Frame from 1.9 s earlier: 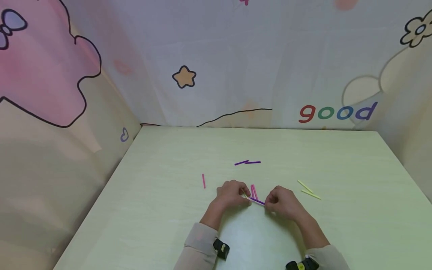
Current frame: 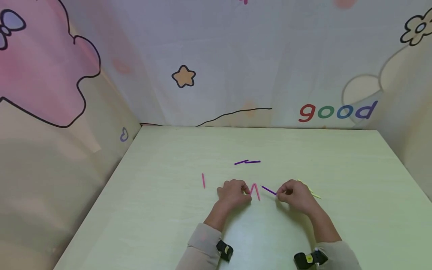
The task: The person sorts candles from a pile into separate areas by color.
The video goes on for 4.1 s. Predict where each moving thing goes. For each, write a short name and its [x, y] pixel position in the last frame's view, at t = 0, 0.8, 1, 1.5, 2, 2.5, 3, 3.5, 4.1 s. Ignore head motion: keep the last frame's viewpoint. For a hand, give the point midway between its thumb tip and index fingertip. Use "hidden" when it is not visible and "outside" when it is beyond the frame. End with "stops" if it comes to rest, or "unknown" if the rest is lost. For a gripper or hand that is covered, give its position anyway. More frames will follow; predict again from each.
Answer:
purple candle: [269, 191] [268, 192] [264, 192] [261, 189] [259, 183] [257, 173] [255, 166] stops
pink candle: [252, 191] [254, 191] [254, 193] [254, 198] stops
right hand: [276, 192] [274, 192] [271, 191] [267, 189] [265, 183] [263, 174] [261, 167] stops

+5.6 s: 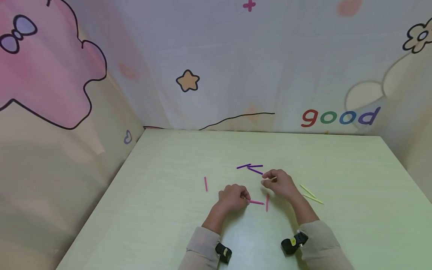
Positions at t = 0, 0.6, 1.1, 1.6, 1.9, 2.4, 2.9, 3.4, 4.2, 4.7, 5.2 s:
pink candle: [256, 202] [256, 202] [257, 202] [257, 202] [256, 202] [255, 199] [251, 198] [239, 196] [221, 193] [211, 194] [207, 193]
left hand: [248, 196] [248, 196] [249, 197] [249, 197] [249, 197] [247, 194] [243, 194] [233, 192] [217, 190] [207, 191] [204, 190]
right hand: [262, 177] [265, 187] [267, 195] [267, 199] stops

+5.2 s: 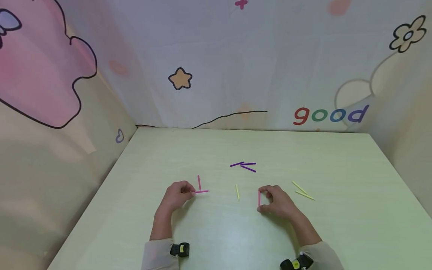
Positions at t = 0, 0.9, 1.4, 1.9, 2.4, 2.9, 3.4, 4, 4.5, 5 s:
left hand: [198, 188] [196, 188] [196, 188] [196, 188] [196, 188] [196, 187] [197, 186] [202, 188] [209, 189] [217, 191]

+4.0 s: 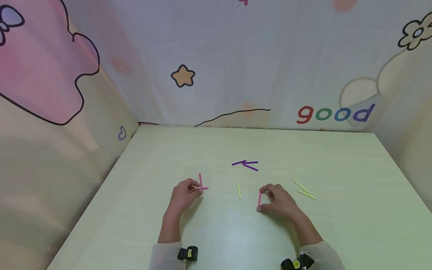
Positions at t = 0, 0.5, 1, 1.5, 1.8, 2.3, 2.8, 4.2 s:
pink candle: [260, 199] [259, 200] [258, 201] [257, 203] [256, 204] [256, 204] [256, 205] [253, 205]
left hand: [204, 186] [211, 188] [219, 190] [232, 195] [239, 199] [244, 200] stops

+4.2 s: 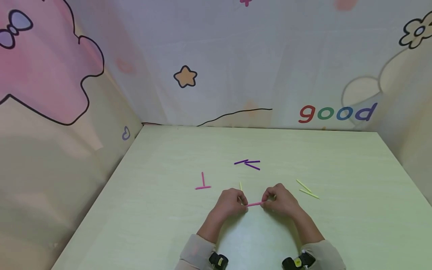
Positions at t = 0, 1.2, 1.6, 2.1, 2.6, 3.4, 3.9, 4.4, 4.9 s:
pink candle: [254, 204] [254, 199] [242, 195] [232, 192] [223, 192] [209, 193] [205, 192] stops
left hand: [247, 202] [245, 195] [234, 190] [225, 188] [217, 188] [204, 188] [200, 188] stops
right hand: [262, 198] [262, 194] [250, 191] [241, 189] [233, 189] [220, 190] [217, 188] stops

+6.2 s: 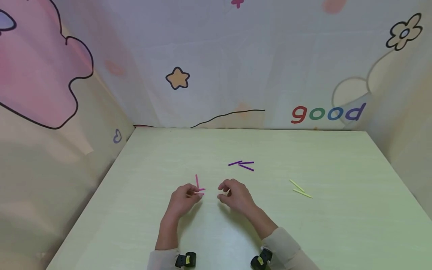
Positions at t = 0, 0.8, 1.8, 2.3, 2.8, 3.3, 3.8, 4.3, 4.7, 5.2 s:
yellow candle: [235, 191] [235, 191] [235, 191] [235, 190] [237, 188] [237, 189] [237, 189] [247, 187] [252, 188] [259, 188]
left hand: [204, 189] [214, 190] [226, 191] [230, 191] [232, 193] [233, 193] [233, 191] [237, 193] [241, 194] [246, 193]
right hand: [222, 190] [233, 188] [237, 191] [237, 190] [241, 189] [245, 189] [245, 188] [254, 187] [259, 188] [267, 188]

